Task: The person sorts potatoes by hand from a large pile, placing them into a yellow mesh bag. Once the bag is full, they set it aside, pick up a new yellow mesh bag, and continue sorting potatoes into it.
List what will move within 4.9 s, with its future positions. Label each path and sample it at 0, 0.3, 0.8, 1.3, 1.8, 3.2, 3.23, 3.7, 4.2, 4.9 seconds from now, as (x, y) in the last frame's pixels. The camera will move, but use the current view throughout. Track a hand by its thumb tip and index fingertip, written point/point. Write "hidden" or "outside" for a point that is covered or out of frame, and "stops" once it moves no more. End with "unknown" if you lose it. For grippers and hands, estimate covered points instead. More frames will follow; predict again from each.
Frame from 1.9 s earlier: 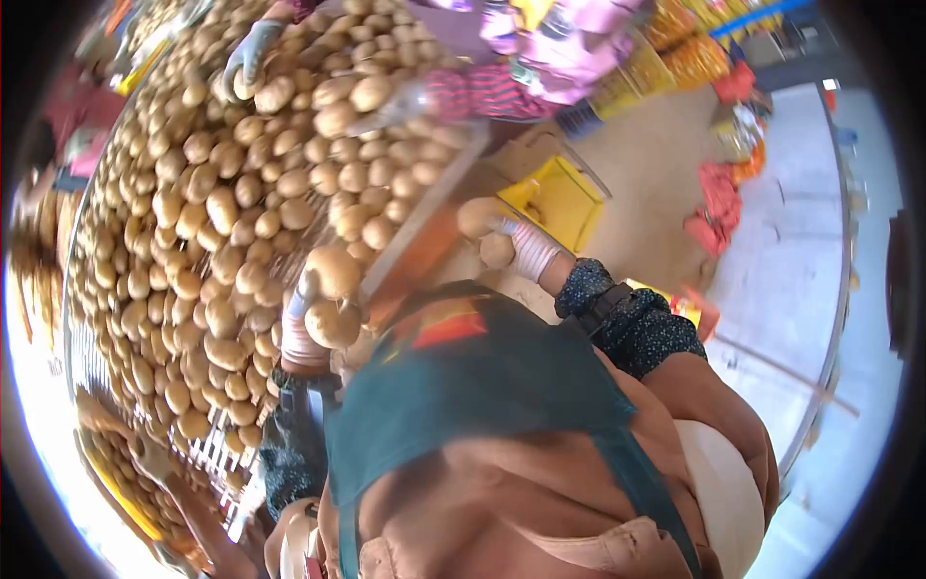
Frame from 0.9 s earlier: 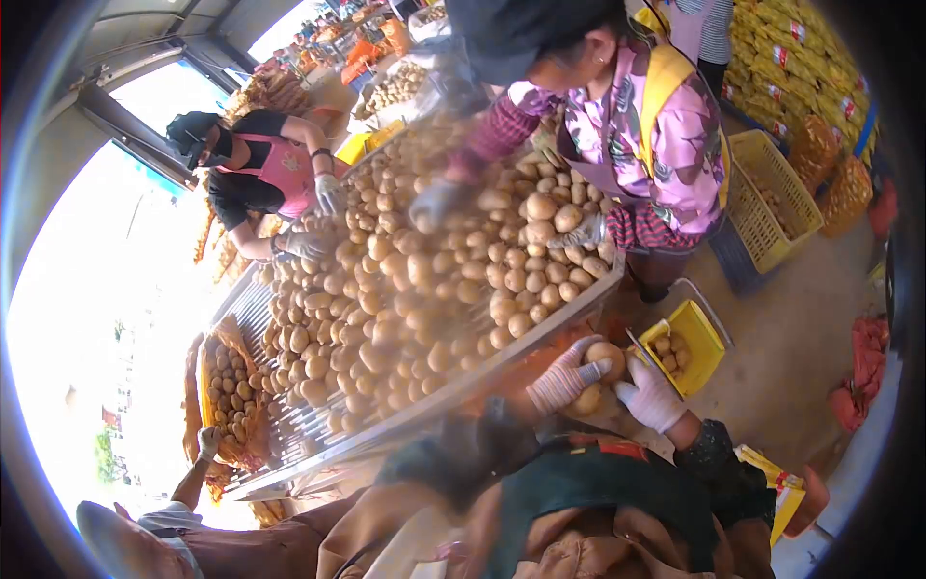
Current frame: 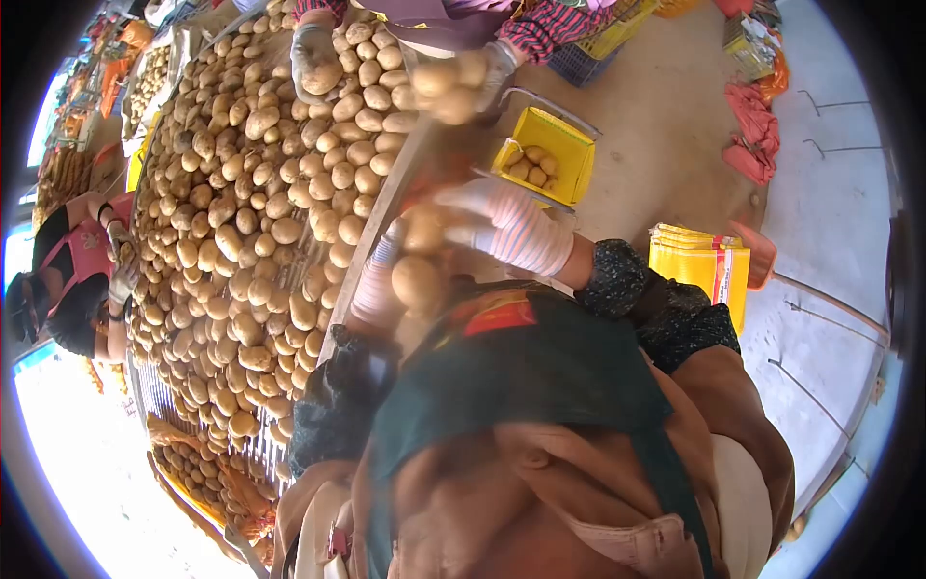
handful of large potatoes: (420, 258) (423, 248) (417, 237) (402, 218) (519, 149) hidden hidden hidden hidden hidden
handful of large potatoes: hidden hidden hidden hidden hidden hidden hidden (238, 321) (271, 278) (258, 288)
left hand: (392, 219)/(433, 225) (405, 211)/(437, 217) (406, 201)/(433, 207) (371, 185)/(418, 193) (504, 145)/(527, 154) (286, 318)/(262, 299) (277, 320)/(259, 302) (216, 325)/(229, 300) (242, 273)/(257, 252) (240, 287)/(252, 259)
right hand: (454, 234)/(440, 204) (457, 227)/(449, 210) (448, 220)/(455, 204) (493, 241)/(494, 238) (538, 260)/(546, 254) (304, 187)/(286, 179) (301, 190)/(282, 182) (298, 206)/(294, 198) (270, 268)/(262, 237) (265, 267)/(258, 257)

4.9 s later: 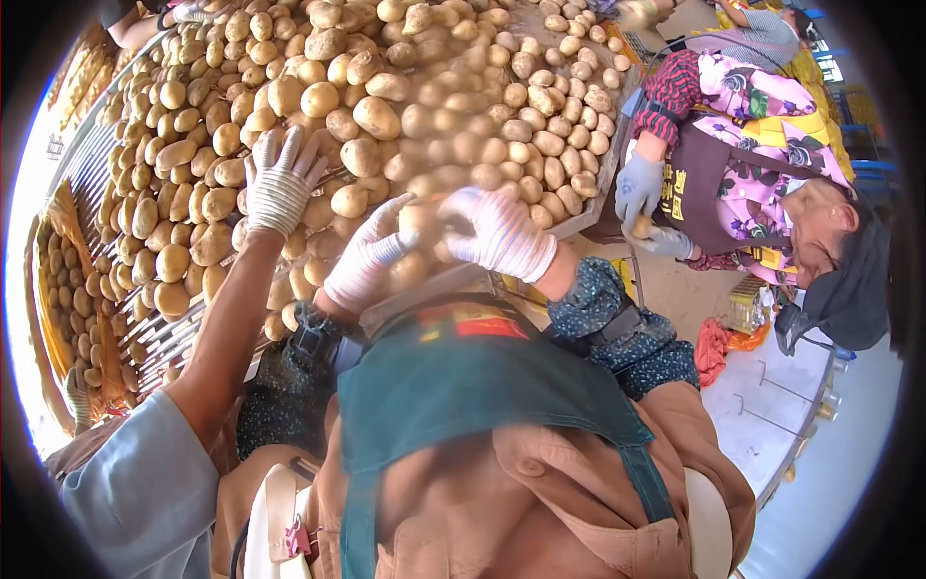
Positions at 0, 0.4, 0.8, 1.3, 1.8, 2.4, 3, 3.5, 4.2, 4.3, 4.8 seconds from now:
handful of large potatoes: (415, 243) (409, 249) (406, 242) (413, 252) (426, 248) (425, 240) (429, 271) (373, 274) (364, 253) (366, 250) (365, 233)
round potato: hidden hidden hidden hidden hidden hidden hidden hidden (465, 188) (439, 216) hidden
left hand: (416, 232)/(421, 198) (407, 235)/(428, 203) (408, 239)/(406, 192) (414, 250)/(404, 193) (429, 246)/(432, 199) (435, 241)/(424, 186) (441, 286)/(435, 215) (371, 272)/(379, 229) (343, 219)/(389, 214) (353, 219)/(394, 210) (376, 212)/(399, 200)
right hand: (448, 235)/(447, 216) (453, 202)/(449, 192) (436, 230)/(430, 210) (440, 235)/(444, 216) (464, 215)/(458, 207) (460, 233)/(457, 214) (439, 228)/(440, 188) (491, 242)/(489, 210) (477, 198)/(479, 175) (445, 227)/(446, 194) (459, 137)/(486, 131)

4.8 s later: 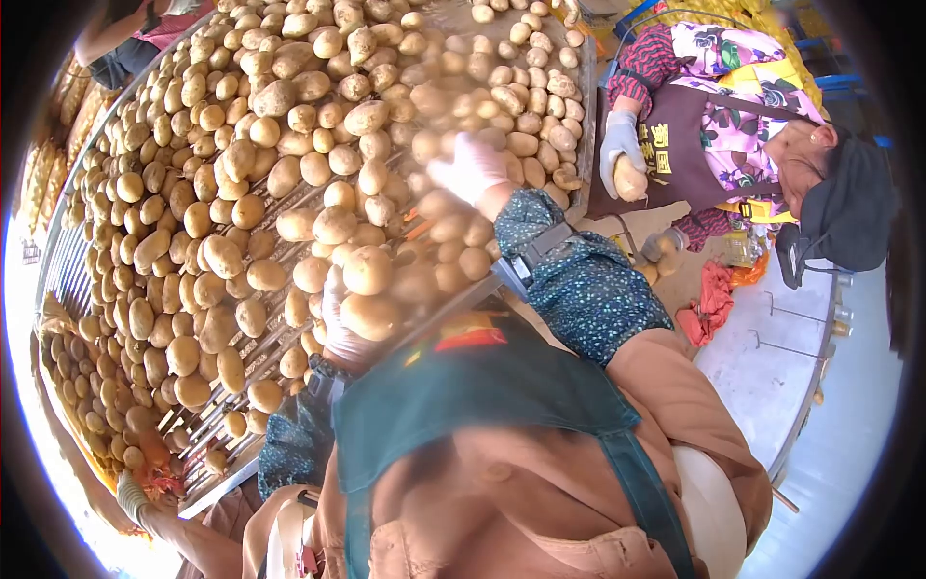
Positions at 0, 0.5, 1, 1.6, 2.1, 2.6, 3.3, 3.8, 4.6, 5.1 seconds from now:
handful of large potatoes: (369, 294) (376, 284) (378, 296) (385, 291) (385, 293) (410, 276) (567, 300) (616, 336) (586, 325) (635, 372)
round potato: hidden hidden hidden hidden hidden (512, 188) (647, 280) (657, 290) (634, 268) (683, 390)
left hand: (374, 272)/(393, 250) (388, 262)/(398, 240) (423, 305)/(407, 255) (341, 260)/(408, 242) (335, 263)/(414, 249) (368, 241)/(429, 230) (557, 250)/(590, 259) (621, 297)/(632, 319) (609, 272)/(617, 294) (671, 334)/(660, 343)
right hand: (432, 163)/(457, 149) (432, 177)/(450, 161) (428, 195)/(446, 174) (520, 157)/(497, 157) (439, 191)/(443, 173) (532, 151)/(501, 150) (671, 251)/(644, 226) (654, 302)/(653, 275) (634, 287)/(625, 250) (688, 387)/(689, 372)

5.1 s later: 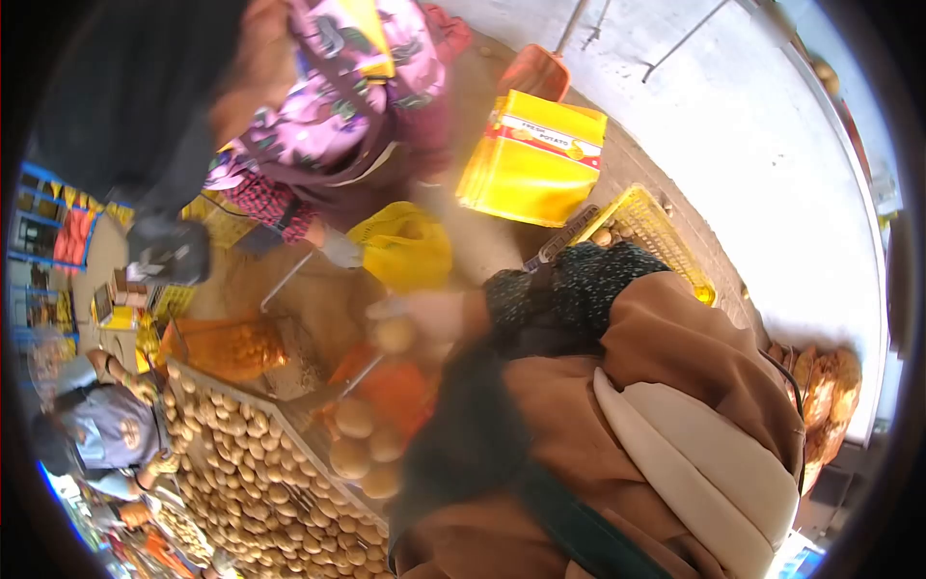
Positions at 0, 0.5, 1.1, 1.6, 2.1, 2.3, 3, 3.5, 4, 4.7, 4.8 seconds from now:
handful of large potatoes: (366, 447) (363, 366) (361, 275) (387, 217) (399, 179) (388, 149) (309, 489) (386, 573) outside outside outside
round potato: (394, 333) (521, 253) hidden hidden hidden hidden (251, 319) hidden hidden hidden hidden
yellow mesh bag: (532, 159) (532, 159) (532, 159) (522, 158) (522, 135) (511, 119) (317, 303) (272, 526) (340, 496) (324, 497) (300, 497)
left hand: (322, 389)/(344, 374) (344, 309)/(370, 302) (360, 231)/(384, 232) (379, 196)/(400, 200) (388, 169)/(409, 167) (383, 141)/(389, 141) (278, 491)/(277, 459) outside outside outside outside
right hand: (382, 340)/(366, 328) (505, 248)/(498, 245) (552, 167)/(550, 160) (512, 95)/(503, 92) (522, 78)/(522, 78) (511, 78)/(513, 78) (242, 327)/(237, 323) (214, 555)/(209, 553) (350, 542)/(347, 544) (254, 529)/(253, 525) (225, 534)/(224, 531)

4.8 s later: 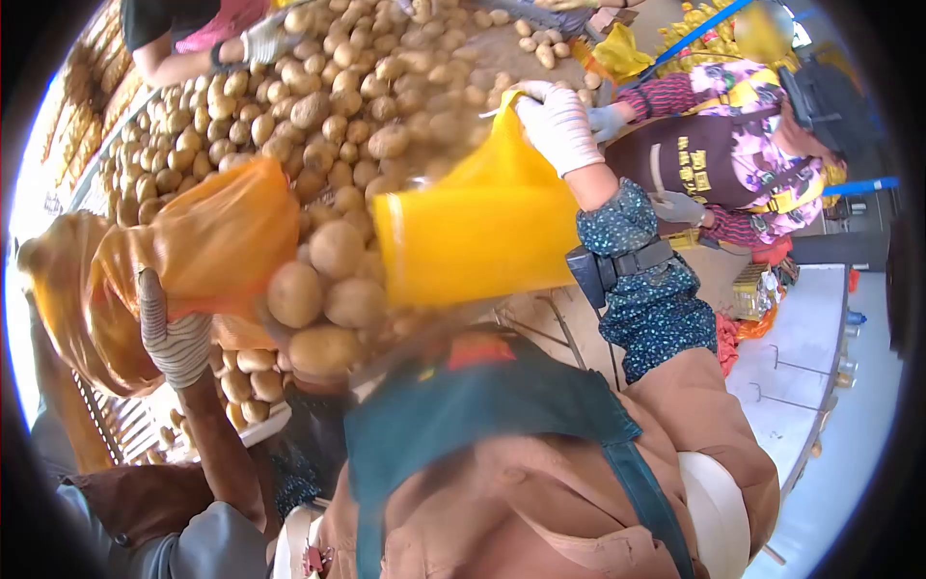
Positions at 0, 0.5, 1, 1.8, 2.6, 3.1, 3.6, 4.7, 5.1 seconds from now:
handful of large potatoes: (327, 298) (411, 341) (483, 378) (419, 345) (591, 448) (481, 435) (443, 473) (508, 499) (546, 494)
round potato: hidden hidden hidden hidden hidden (653, 210) (576, 408) (603, 398) (542, 406)
yellow mesh bag: (480, 232) (572, 260) (587, 284) (563, 292) (581, 292) (577, 275) (562, 318) (600, 353) (583, 324)
left hand: (231, 261)/(262, 228) (353, 123)/(340, 129) (240, 243)/(281, 199) (122, 469)/(113, 462) (514, 445)/(569, 388) (220, 432)/(242, 433) (318, 451)/(337, 413) (463, 482)/(476, 447) (447, 486)/(500, 440)
right hand: (516, 99)/(512, 94) (551, 254)/(539, 242) (568, 276)/(557, 260) (591, 274)/(578, 247) (609, 272)/(604, 269) (643, 179)/(631, 169) (546, 411)/(537, 401) (560, 419)/(561, 392) (505, 410)/(484, 392)

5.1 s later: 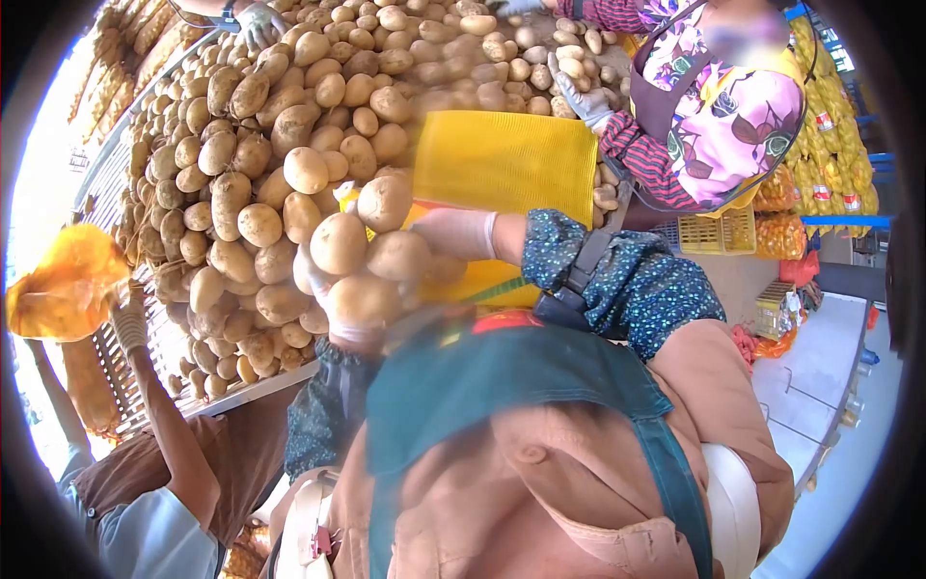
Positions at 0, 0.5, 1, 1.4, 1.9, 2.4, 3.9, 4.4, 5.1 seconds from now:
handful of large potatoes: (369, 253) (390, 252) (438, 223) (478, 201) hidden hidden hidden hidden hidden
round potato: (444, 266) (462, 215) (482, 193) (549, 151) (502, 160) hidden hidden hidden hidden
yellow mesh bag: (495, 206) (496, 203) (495, 215) (501, 192) (497, 189) (505, 181) (814, 432) (751, 403) (636, 322)
left hand: (307, 236)/(351, 208) (337, 239)/(386, 221) (408, 173)/(447, 166) (458, 210)/(433, 162) (433, 181)/(429, 174) (452, 141)/(414, 79) unknown
right hand: (403, 252)/(394, 243) (425, 185)/(422, 190) (447, 161)/(436, 163) (527, 112)/(523, 115) (497, 113)/(488, 122) (514, 181)/(534, 139) unknown

